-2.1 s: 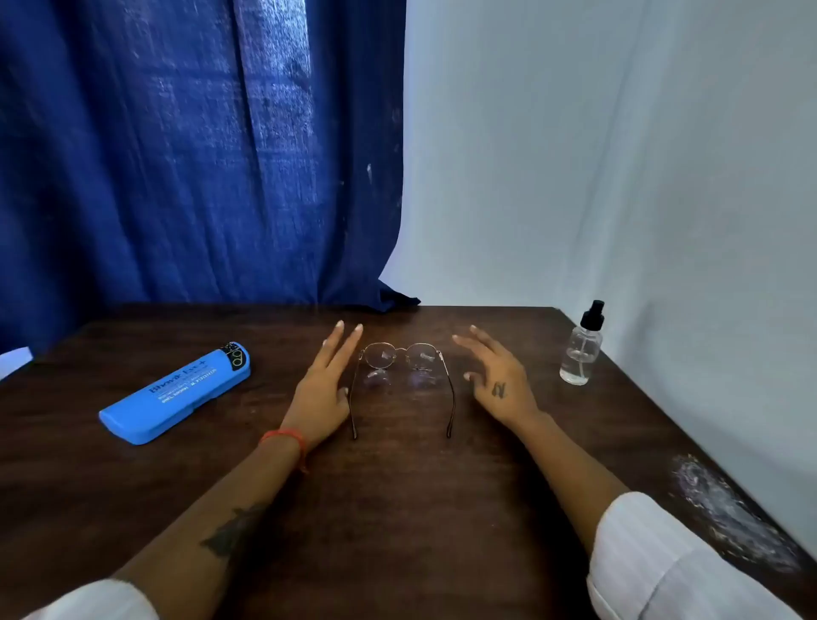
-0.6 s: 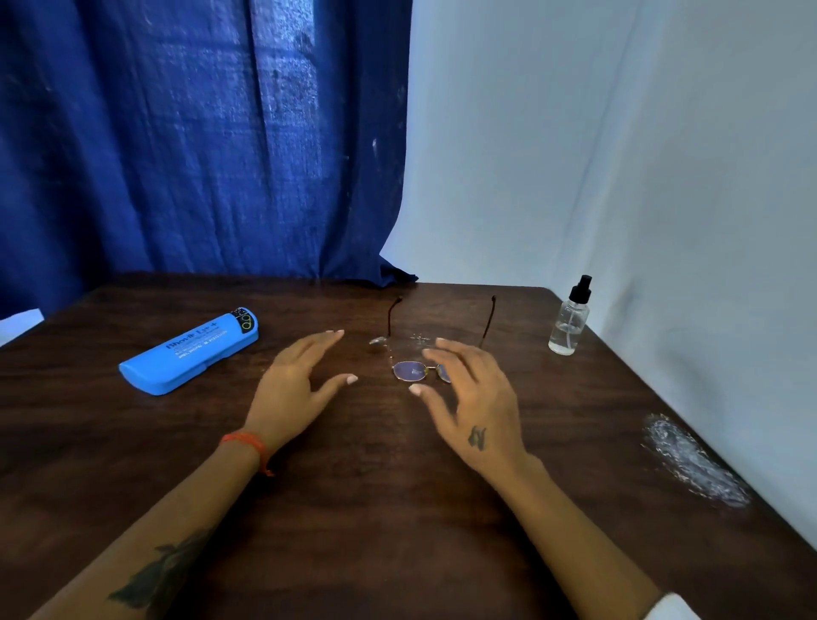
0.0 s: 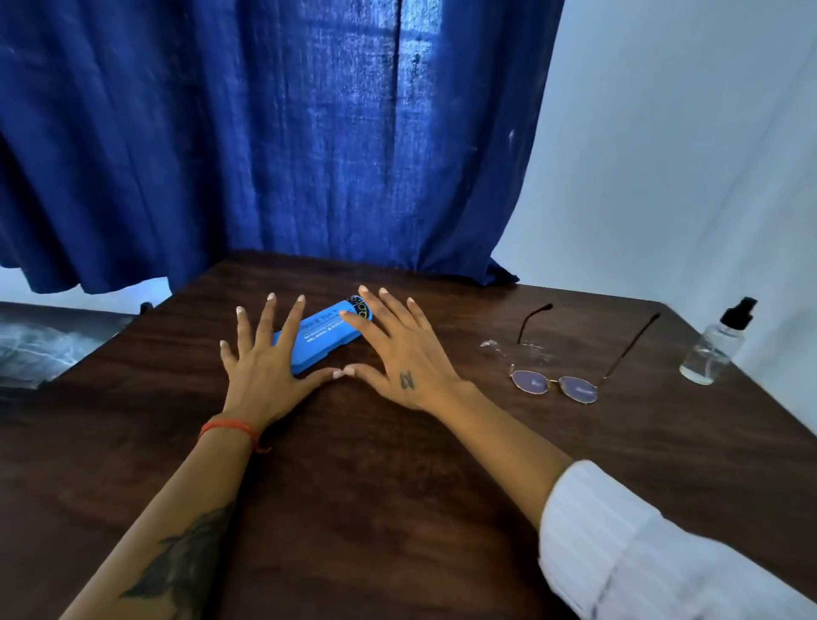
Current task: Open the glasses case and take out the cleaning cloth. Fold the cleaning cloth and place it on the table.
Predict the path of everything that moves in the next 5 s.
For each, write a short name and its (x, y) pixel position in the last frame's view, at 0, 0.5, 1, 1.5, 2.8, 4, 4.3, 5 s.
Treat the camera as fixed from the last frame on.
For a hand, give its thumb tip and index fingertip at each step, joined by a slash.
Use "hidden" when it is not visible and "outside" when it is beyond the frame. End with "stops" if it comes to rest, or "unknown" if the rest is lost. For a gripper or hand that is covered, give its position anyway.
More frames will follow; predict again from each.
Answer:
blue glasses case: (319, 334) (322, 338) (397, 376) (399, 389) (391, 368) (387, 374) stops
yellow cleaning cloth: hidden hidden hidden (411, 391) (491, 367) (496, 393) (506, 478) (497, 474)
left hand: (341, 369)/(299, 295) (324, 360)/(296, 296) (389, 400)/(384, 351) (390, 421)/(392, 352) (376, 406)/(340, 309) (477, 396)/(482, 380) (515, 496)/(511, 477) (482, 415)/(488, 399)
right hand: (348, 365)/(346, 307) (333, 351)/(311, 308) (410, 390)/(410, 355) (415, 382)/(412, 356) (498, 336)/(497, 339) (527, 376)/(524, 376) (544, 458)/(560, 466) (516, 424)/(525, 425)

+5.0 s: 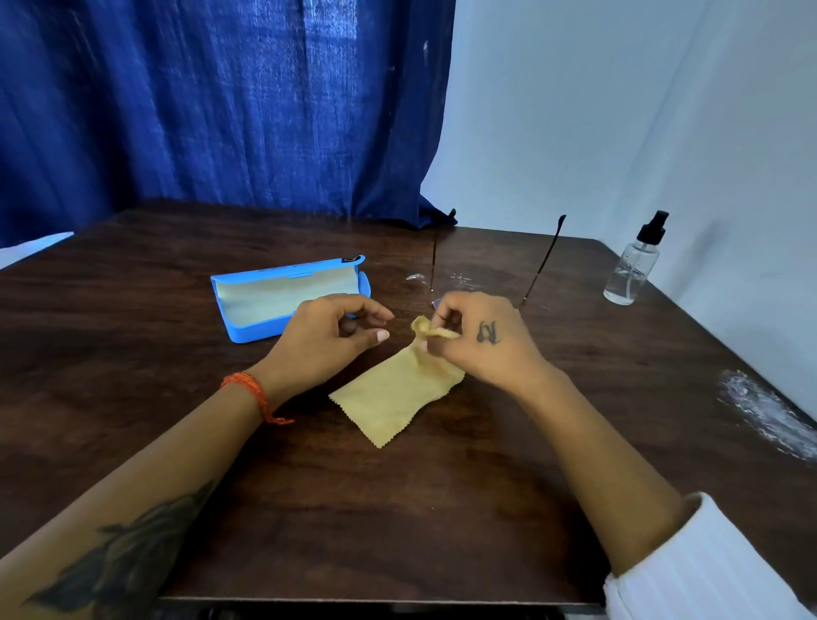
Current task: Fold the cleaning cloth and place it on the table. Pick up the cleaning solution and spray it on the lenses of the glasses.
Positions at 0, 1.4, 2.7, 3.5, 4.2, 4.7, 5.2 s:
metal-framed eyeglasses: (437, 302) (437, 302) (437, 302) (492, 291) (485, 300) (480, 286) (486, 264)
yellow cleaning cloth: (401, 387) (410, 381) (417, 377) stops
clear spray bottle with black nozzle: (634, 262) (634, 262) (634, 262) (634, 262) (630, 255) (514, 313) (519, 311)
left hand: (387, 332)/(393, 315) (396, 346)/(403, 320) (458, 310)/(411, 233) (438, 306)/(442, 273) (438, 286)/(441, 273) (434, 278)/(435, 268) (436, 261)/(436, 252)
right hand: (422, 338)/(429, 336) (424, 346)/(420, 323) (573, 267)/(602, 218) (611, 256)/(669, 200) (636, 220)/(725, 173) (473, 295)/(509, 223) (489, 296)/(516, 221)

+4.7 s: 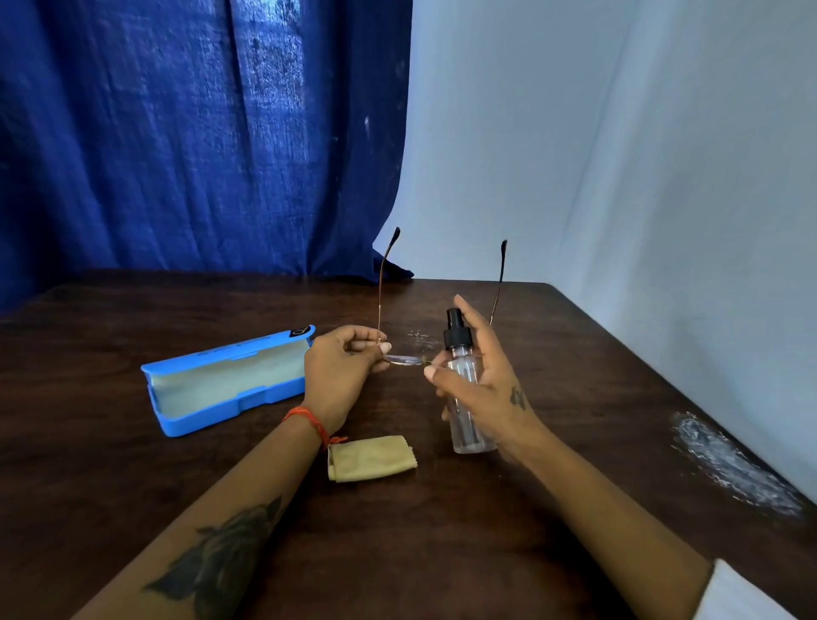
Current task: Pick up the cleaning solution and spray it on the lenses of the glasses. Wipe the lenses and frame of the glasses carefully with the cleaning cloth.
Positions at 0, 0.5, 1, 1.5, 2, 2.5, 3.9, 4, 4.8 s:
metal-framed eyeglasses: (426, 362) (429, 342) (438, 339) (421, 328) (421, 326) (419, 329) (418, 359) (416, 364) (424, 354)
yellow cleaning cloth: (371, 458) (371, 458) (371, 458) (371, 458) (371, 458) (371, 458) (390, 363) (400, 366) (398, 353)
clear spray bottle with black nozzle: (466, 381) (470, 379) (467, 381) (502, 371) (535, 342) (522, 360) stops
left hand: (386, 345)/(386, 335) (387, 329)/(385, 319) (395, 328)/(393, 314) (378, 318)/(374, 308) (376, 316)/(372, 305) (375, 318)/(371, 307) (381, 359)/(380, 348) (384, 359)/(385, 349) (384, 351)/(388, 341)
right hand: (424, 365)/(453, 292) (441, 364)/(459, 291) (437, 372)/(443, 309) (480, 357)/(486, 303) (504, 318)/(560, 276) (493, 328)/(556, 280) (403, 393)/(394, 370) (407, 391)/(403, 376) (426, 397)/(410, 354)

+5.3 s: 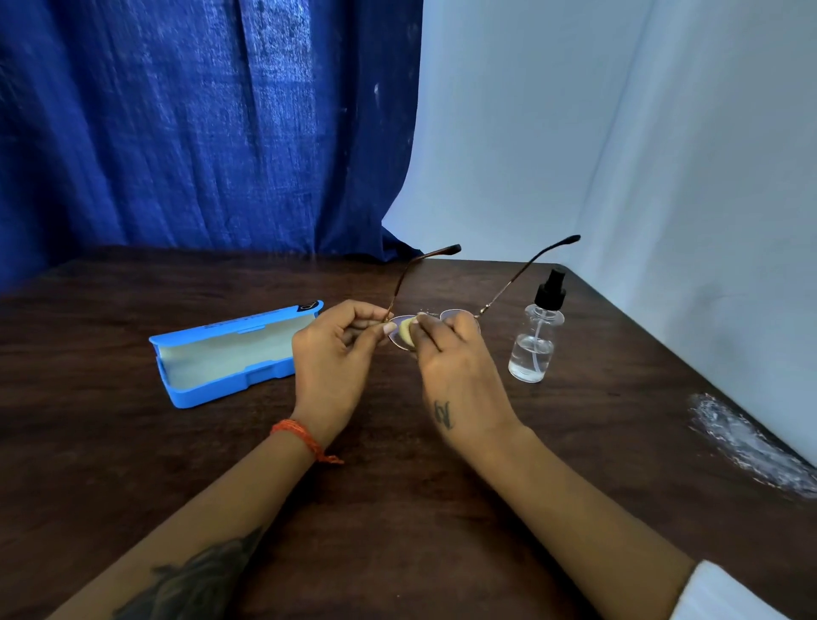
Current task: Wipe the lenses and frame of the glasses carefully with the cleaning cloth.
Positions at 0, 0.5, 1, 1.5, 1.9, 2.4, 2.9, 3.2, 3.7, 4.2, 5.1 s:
metal-framed eyeglasses: (435, 321) (434, 322) (436, 326) (430, 333) (431, 331) (414, 320) (425, 316) (414, 330) (390, 328) stops
yellow cleaning cloth: (408, 331) (411, 338) (403, 345) (423, 306) (410, 328) (450, 331) (469, 316) (458, 322) (462, 316) (415, 333) (424, 329)
left hand: (390, 323)/(393, 313) (391, 325)/(393, 312) (390, 325)/(395, 312) (381, 318)/(384, 305) (385, 319)/(387, 304) (360, 304)/(359, 294) (380, 320)/(378, 288) (420, 339)/(423, 315) (395, 323)/(400, 316) stops
right hand: (430, 365)/(421, 331) (434, 360)/(420, 346) (421, 359)/(393, 338) (423, 337)/(429, 302) (419, 367)/(423, 344) (464, 331)/(459, 325) (474, 309)/(485, 302) (463, 312)/(472, 303) (479, 307)/(478, 294) (416, 356)/(411, 334) (418, 362)/(424, 336)

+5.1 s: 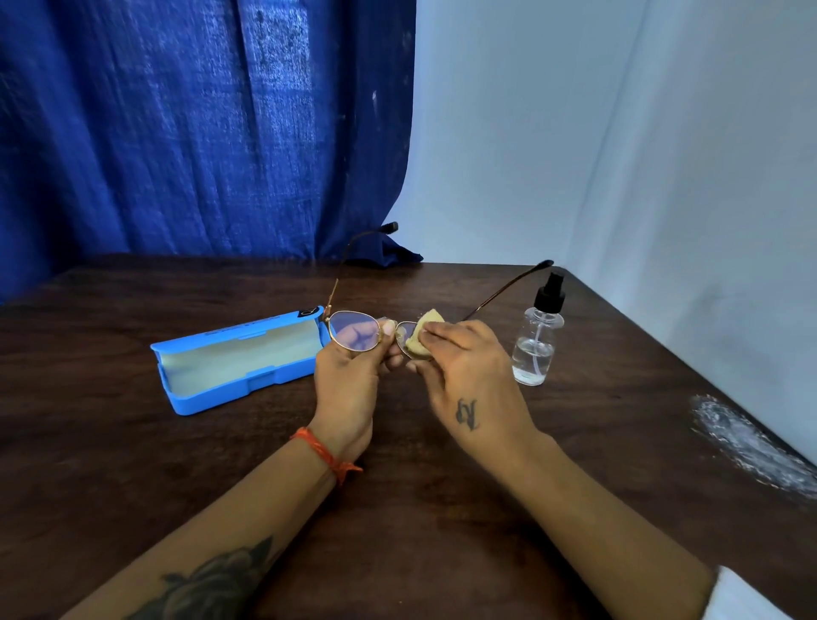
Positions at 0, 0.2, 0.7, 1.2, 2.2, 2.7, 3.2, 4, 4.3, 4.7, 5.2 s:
yellow cleaning cloth: (424, 334) (407, 340) (407, 339) (412, 332) (424, 347) (429, 334) (439, 341) (491, 334) (418, 349) (435, 345) (441, 351)
right hand: (419, 367)/(424, 341) (423, 369)/(409, 341) (426, 370)/(410, 340) (428, 376)/(413, 337) (450, 375)/(421, 358) (441, 378)/(430, 357) (461, 353)/(439, 347) (477, 316)/(479, 309) (421, 351)/(415, 328) (452, 333)/(445, 308) (457, 338)/(440, 330)

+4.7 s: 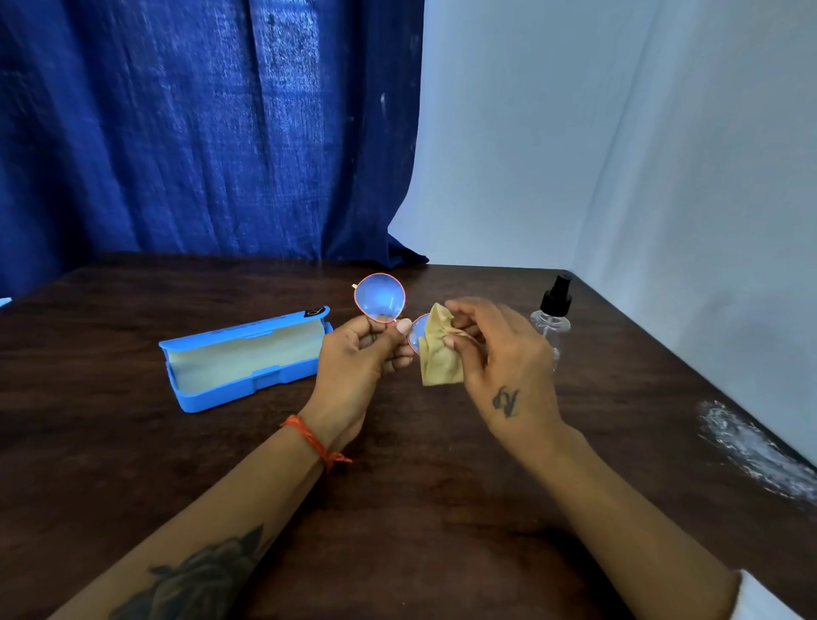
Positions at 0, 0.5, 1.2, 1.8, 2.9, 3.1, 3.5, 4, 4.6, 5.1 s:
metal-framed eyeglasses: (401, 323) (399, 320) (401, 322) (403, 323) (413, 335) stops
yellow cleaning cloth: (440, 346) (446, 352) (434, 345) (438, 344) (392, 308) (418, 315) (401, 321) (409, 316) (404, 314) (419, 300)
left hand: (408, 322)/(411, 328) (406, 319)/(408, 327) (406, 320)/(408, 328) (407, 319)/(411, 330) (405, 335)/(420, 332) (412, 335)/(414, 348) (408, 338)/(419, 338) (416, 338)/(422, 349) (414, 337)/(420, 345) (414, 332)/(415, 344)
right hand: (458, 335)/(451, 310) (463, 340)/(446, 331) (450, 336)/(437, 321) (449, 332)/(441, 315) (408, 314)/(388, 307) (437, 304)/(418, 299) (427, 328)/(401, 314) (415, 324)/(401, 306) (418, 331)/(397, 312) (434, 323)/(417, 293)

